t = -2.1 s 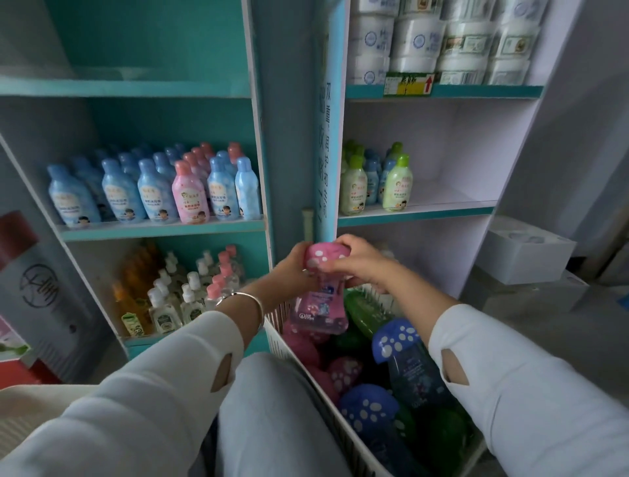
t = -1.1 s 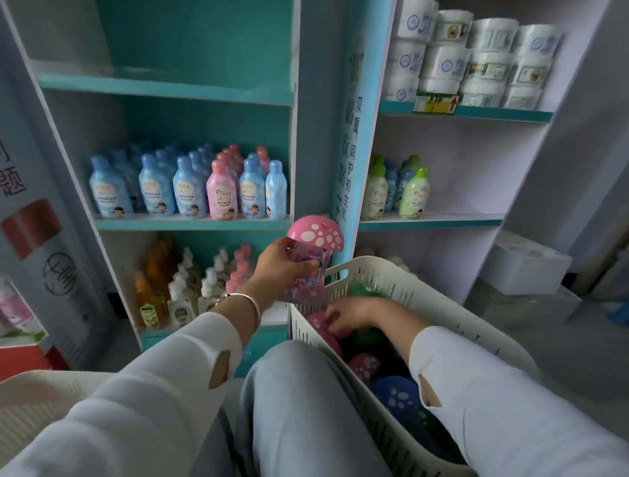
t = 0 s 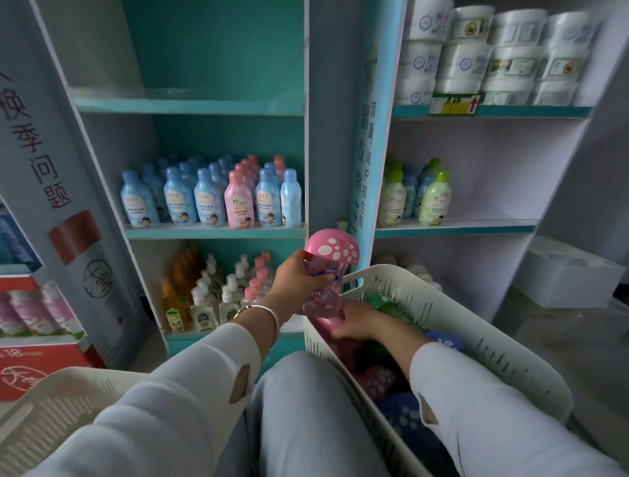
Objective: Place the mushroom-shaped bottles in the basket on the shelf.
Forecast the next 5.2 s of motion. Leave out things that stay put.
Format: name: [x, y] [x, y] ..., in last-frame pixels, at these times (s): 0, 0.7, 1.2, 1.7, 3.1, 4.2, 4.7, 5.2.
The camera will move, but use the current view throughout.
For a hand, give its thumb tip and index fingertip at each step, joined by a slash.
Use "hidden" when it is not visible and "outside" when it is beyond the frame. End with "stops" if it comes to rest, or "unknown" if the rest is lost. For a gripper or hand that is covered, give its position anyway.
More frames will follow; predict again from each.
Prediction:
pink mushroom-shaped bottle: [326, 272] [239, 148] [110, 22] [142, 52] [169, 73] hidden hidden hidden
pink mushroom-shaped bottle: [336, 334] [294, 206] [191, 50] [200, 65] [203, 73] [157, 71] [152, 71] [148, 69]
left hand: [333, 276]/[316, 257] [252, 148]/[237, 135] [125, 25]/[107, 11] [149, 55]/[139, 48] [172, 80]/[166, 76] [143, 77]/[142, 73] [139, 81]/[128, 63] [134, 78]/[133, 80]
right hand: [331, 334]/[331, 325] [288, 162]/[299, 170] outside/[204, 22] [178, 32]/[202, 34] [190, 78]/[195, 73] [155, 90]/[158, 83] stops

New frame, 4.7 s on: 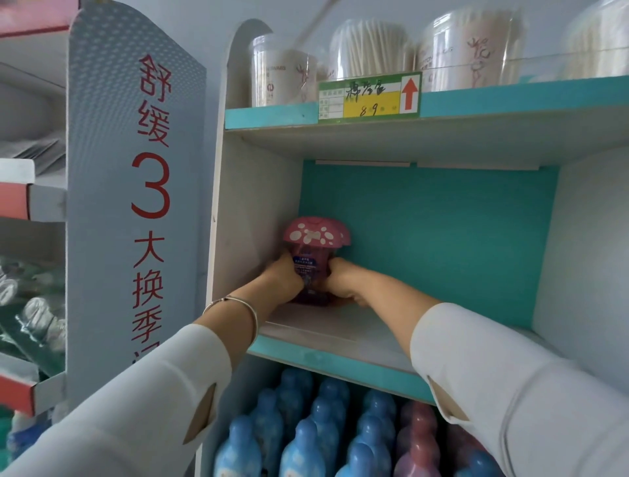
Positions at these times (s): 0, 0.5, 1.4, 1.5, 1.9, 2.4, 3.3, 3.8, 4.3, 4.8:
left hand: [297, 277]/[289, 250] [293, 277]/[291, 275] unknown

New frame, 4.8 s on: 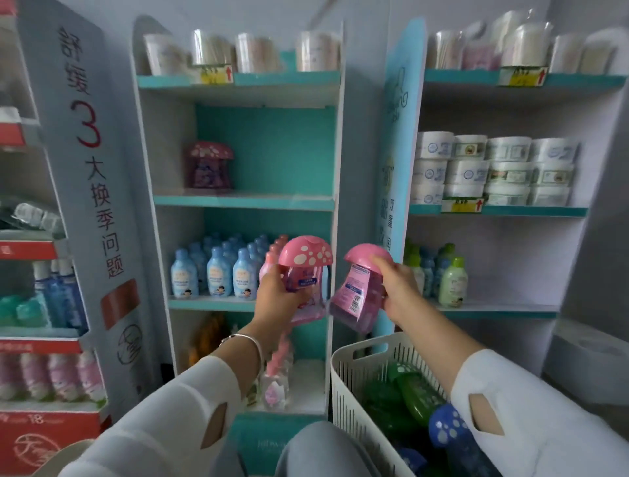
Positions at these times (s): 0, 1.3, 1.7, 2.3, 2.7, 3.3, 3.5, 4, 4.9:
pink mushroom-shaped bottle: [304, 278] [212, 169] [215, 167] [201, 168] [202, 166] hidden hidden hidden hidden
pink mushroom-shaped bottle: [361, 288] [254, 175] [250, 174] [248, 176] [246, 175] [193, 173] [193, 174] [191, 171] [189, 168]
left hand: [309, 292]/[295, 267] [213, 176]/[204, 169] [228, 166]/[207, 133] [213, 167]/[196, 138] [206, 160]/[192, 134] [170, 167]/[173, 136] [167, 169]/[170, 136] [189, 176]/[193, 151] [385, 319]/[395, 315]
right hand: [367, 256]/[372, 262] [242, 154]/[250, 151] [249, 181]/[239, 168] [238, 181]/[239, 172] [240, 183]/[240, 179] [181, 183]/[195, 174] [179, 182]/[194, 172] [207, 176]/[214, 170] [401, 332]/[399, 333]

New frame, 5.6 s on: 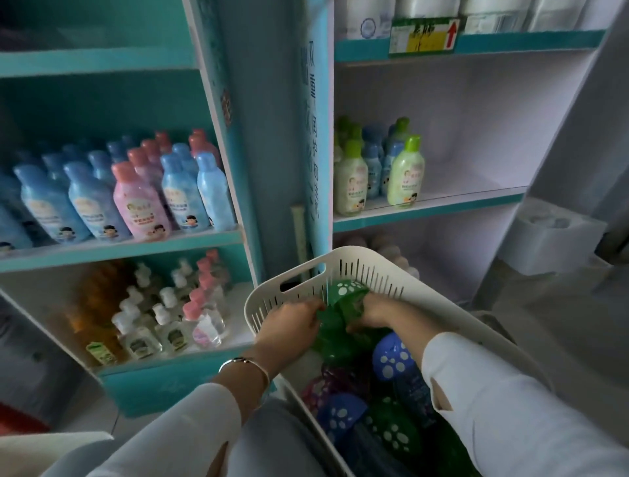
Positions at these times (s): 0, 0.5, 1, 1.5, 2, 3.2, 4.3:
green mushroom-shaped bottle: [350, 305] [336, 292] [293, 263] [285, 281] [283, 272] outside outside
green mushroom-shaped bottle: [331, 325] [331, 325] [331, 325] [315, 327] [324, 297] outside outside
left hand: [315, 313]/[326, 302] [338, 326]/[326, 285] [306, 282]/[283, 261] [294, 303]/[273, 282] [292, 295]/[266, 263] outside outside
right hand: [347, 327]/[355, 312] [322, 303]/[326, 288] [328, 266]/[313, 268] [320, 337]/[314, 312] [319, 299]/[319, 282] outside [61, 29]/[80, 22]

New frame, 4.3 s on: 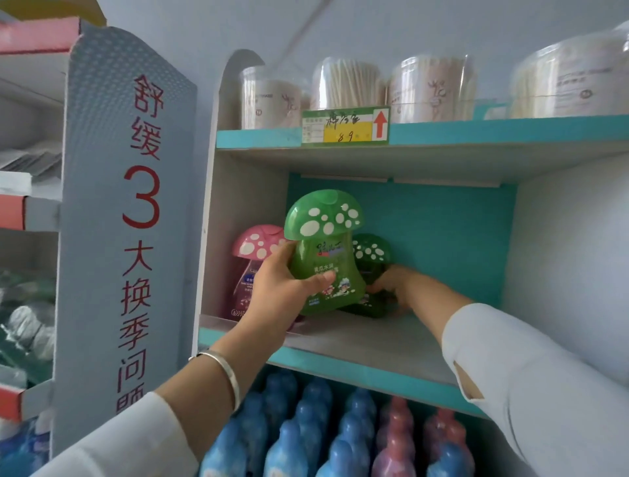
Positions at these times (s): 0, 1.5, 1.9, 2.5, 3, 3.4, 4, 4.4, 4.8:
green mushroom-shaped bottle: [325, 252] [353, 279] stops
left hand: [333, 274]/[316, 250] [335, 295]/[338, 263] [344, 286]/[347, 277] outside outside outside outside unknown
right hand: [361, 294]/[368, 283] [344, 287]/[354, 285] [365, 292]/[381, 299] outside unknown

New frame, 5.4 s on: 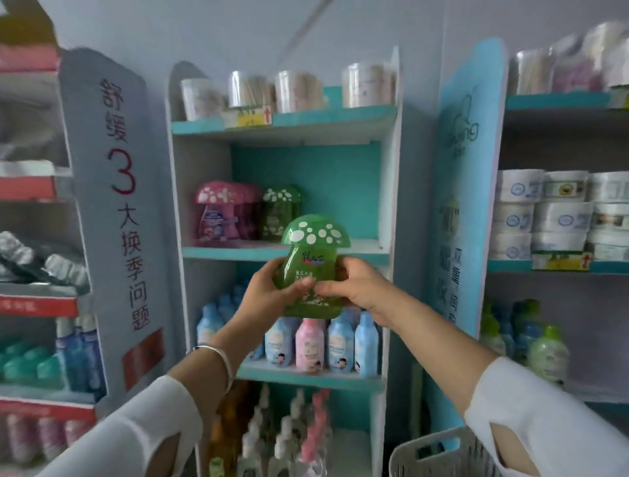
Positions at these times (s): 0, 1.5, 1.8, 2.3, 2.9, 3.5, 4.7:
green mushroom-shaped bottle: [313, 267] [273, 211] stops
green mushroom-shaped bottle: hidden hidden hidden hidden outside outside [375, 336]
left hand: [313, 278]/[304, 264] [309, 282]/[318, 274] [407, 402]/[410, 390] outside outside outside [371, 345]/[361, 322]
right hand: [311, 290]/[312, 268] [336, 260]/[334, 248] [436, 382]/[427, 363] outside outside outside [375, 363]/[371, 339]

